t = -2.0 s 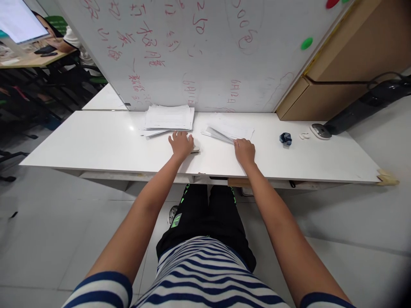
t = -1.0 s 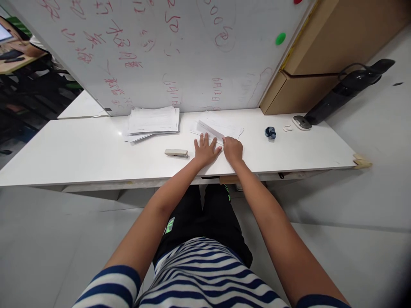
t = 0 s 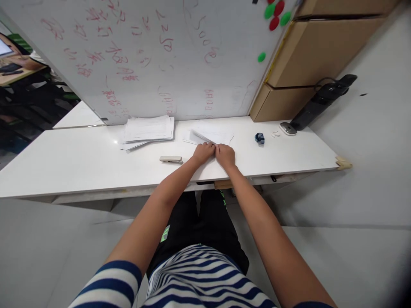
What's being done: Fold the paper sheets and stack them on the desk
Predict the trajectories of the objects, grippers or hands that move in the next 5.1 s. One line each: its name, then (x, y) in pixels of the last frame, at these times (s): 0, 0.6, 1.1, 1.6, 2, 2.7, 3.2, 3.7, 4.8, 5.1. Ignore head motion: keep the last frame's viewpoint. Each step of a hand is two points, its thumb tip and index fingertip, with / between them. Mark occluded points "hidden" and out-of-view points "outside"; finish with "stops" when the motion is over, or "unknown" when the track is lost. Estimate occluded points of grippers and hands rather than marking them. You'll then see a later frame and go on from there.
beige stapler: (171, 159) (171, 159) (171, 159) (171, 159) (171, 159) (171, 159) hidden hidden hidden (181, 156)
white paper sheets with a drawing: (207, 137) (209, 126) (201, 154) (195, 149) (199, 149) (196, 153) (185, 142) (192, 167) (206, 167) (195, 166)
left hand: (212, 148)/(214, 148) (213, 144)/(201, 129) (194, 151)/(190, 144) (188, 154)/(178, 144) (190, 156)/(191, 151) (192, 162)/(193, 158) (187, 160)/(186, 150) (173, 172)/(173, 165) unknown
right hand: (218, 145)/(218, 148) (224, 143)/(222, 140) (215, 157)/(214, 155) (206, 155)/(205, 153) (205, 156)/(205, 152) (202, 158)/(204, 150) (205, 163)/(206, 154) (209, 167)/(208, 164) (218, 171)/(218, 168) (207, 167)/(207, 164)

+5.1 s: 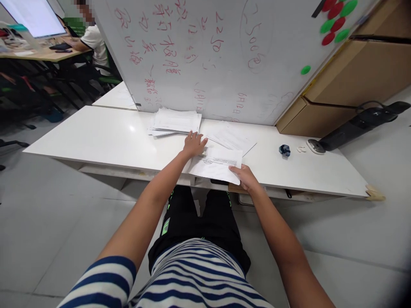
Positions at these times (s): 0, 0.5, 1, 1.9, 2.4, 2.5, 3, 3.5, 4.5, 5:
white paper sheets with a drawing: (216, 163) (216, 164) (217, 164) (233, 175) (231, 174) (230, 171) (201, 132) (192, 127) (177, 120) (177, 120)
left hand: (207, 141)/(204, 137) (209, 142)/(205, 139) (209, 144)/(206, 141) (207, 141)/(203, 139) (206, 140)/(202, 140) (203, 137)/(201, 140) (197, 157)/(194, 151) (194, 155)/(194, 151) (191, 152)/(191, 150) (191, 152)/(190, 150)
right hand: (229, 167)/(228, 165) (227, 167)/(226, 165) (229, 168)/(227, 166) (247, 178)/(247, 175) (245, 177)/(245, 174) (244, 174)/(245, 171) (216, 136)/(217, 131) unknown

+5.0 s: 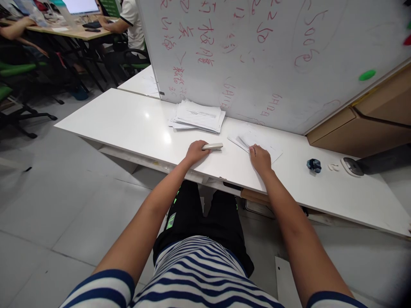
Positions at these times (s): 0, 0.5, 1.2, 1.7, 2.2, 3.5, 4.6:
white paper sheets with printed text: (257, 143) (256, 142) (257, 140) (257, 138) (254, 143) (244, 170) (240, 149)
left hand: (210, 150)/(209, 148) (210, 150)/(209, 147) (210, 150)/(209, 147) (210, 150)/(209, 147) (211, 148)/(208, 140) (227, 149)/(227, 144) (231, 148)/(226, 136)
right hand: (251, 148)/(249, 148) (247, 147)/(251, 148) (252, 150)/(247, 138) (250, 148)/(251, 140) (254, 156)/(267, 141) (268, 174)/(262, 169) (243, 154)/(241, 152)

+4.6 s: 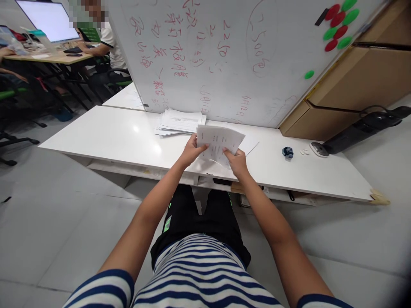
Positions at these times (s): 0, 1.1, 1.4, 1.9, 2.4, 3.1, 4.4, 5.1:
beige stapler: hidden (194, 145) (194, 145) (194, 145) (194, 145) (200, 152) (204, 157) (200, 155)
white paper sheets with printed text: (218, 145) (221, 168) (225, 165) (226, 158) (223, 159) (239, 169) (221, 165) (234, 179)
left hand: (210, 145)/(206, 136) (213, 164)/(214, 165) (212, 165)/(215, 164) (207, 155)/(209, 155) (211, 159)/(212, 158) (202, 156)/(201, 152) (215, 149)/(207, 139) (209, 141)/(204, 140)
right hand: (222, 149)/(221, 148) (222, 187)/(217, 171) (237, 177)/(254, 162) (243, 166)/(245, 165) (238, 167)/(238, 166) (252, 179)/(251, 178) (235, 174)/(233, 174) (254, 185)/(252, 181)

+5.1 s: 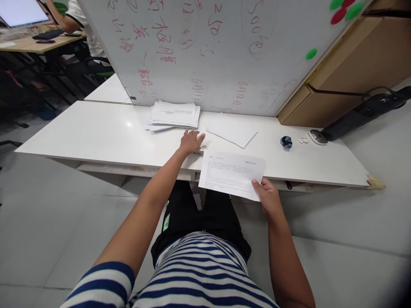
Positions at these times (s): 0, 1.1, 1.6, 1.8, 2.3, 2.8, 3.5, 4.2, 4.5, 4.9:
white paper sheets with printed text: (232, 175) (176, 115) stops
plain white paper sheets: (233, 129) (233, 129) (233, 129) (230, 130) (231, 132) (233, 137) (232, 135) (231, 133) (231, 134) (237, 138)
left hand: (204, 135)/(199, 133) (206, 140)/(201, 138) (203, 138)/(199, 136) (198, 134)/(192, 132) (198, 131)/(193, 133) (226, 151)/(225, 144) unknown
right hand: (253, 180)/(251, 175) (191, 114)/(193, 112) (224, 141)/(228, 135) (226, 140)/(227, 139) (230, 140)/(228, 144) (225, 141)/(225, 142) (227, 140)/(225, 142) (227, 139)/(226, 141) (228, 139)/(227, 141) (234, 147)/(231, 146)

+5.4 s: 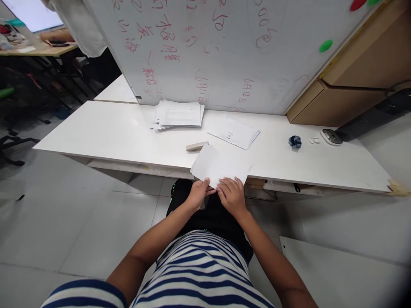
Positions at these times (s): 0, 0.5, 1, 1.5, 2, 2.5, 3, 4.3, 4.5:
plain white paper sheets: (222, 164) (223, 173) (217, 177) (216, 173) (212, 177) (220, 174) (231, 180) (212, 156) (214, 156)
white sheet with small print: (234, 132) (234, 132) (234, 132) (233, 131) (228, 149) (221, 175) (233, 180) (211, 157) (213, 157)
left hand: (211, 176)/(213, 183) (211, 178)/(212, 183) (212, 181)/(213, 180) (207, 180)/(211, 180) (210, 180)/(217, 180) (217, 183)/(220, 175) (222, 186)/(224, 180) (198, 156)/(198, 156) (199, 157)/(198, 156)
right hand: (220, 189)/(215, 186) (234, 186)/(233, 183) (240, 160)/(250, 152) (236, 141)/(237, 143) (235, 160)/(234, 156) (223, 202)/(221, 199) (246, 189)/(243, 181) (220, 163)/(220, 159) (223, 164)/(222, 160)

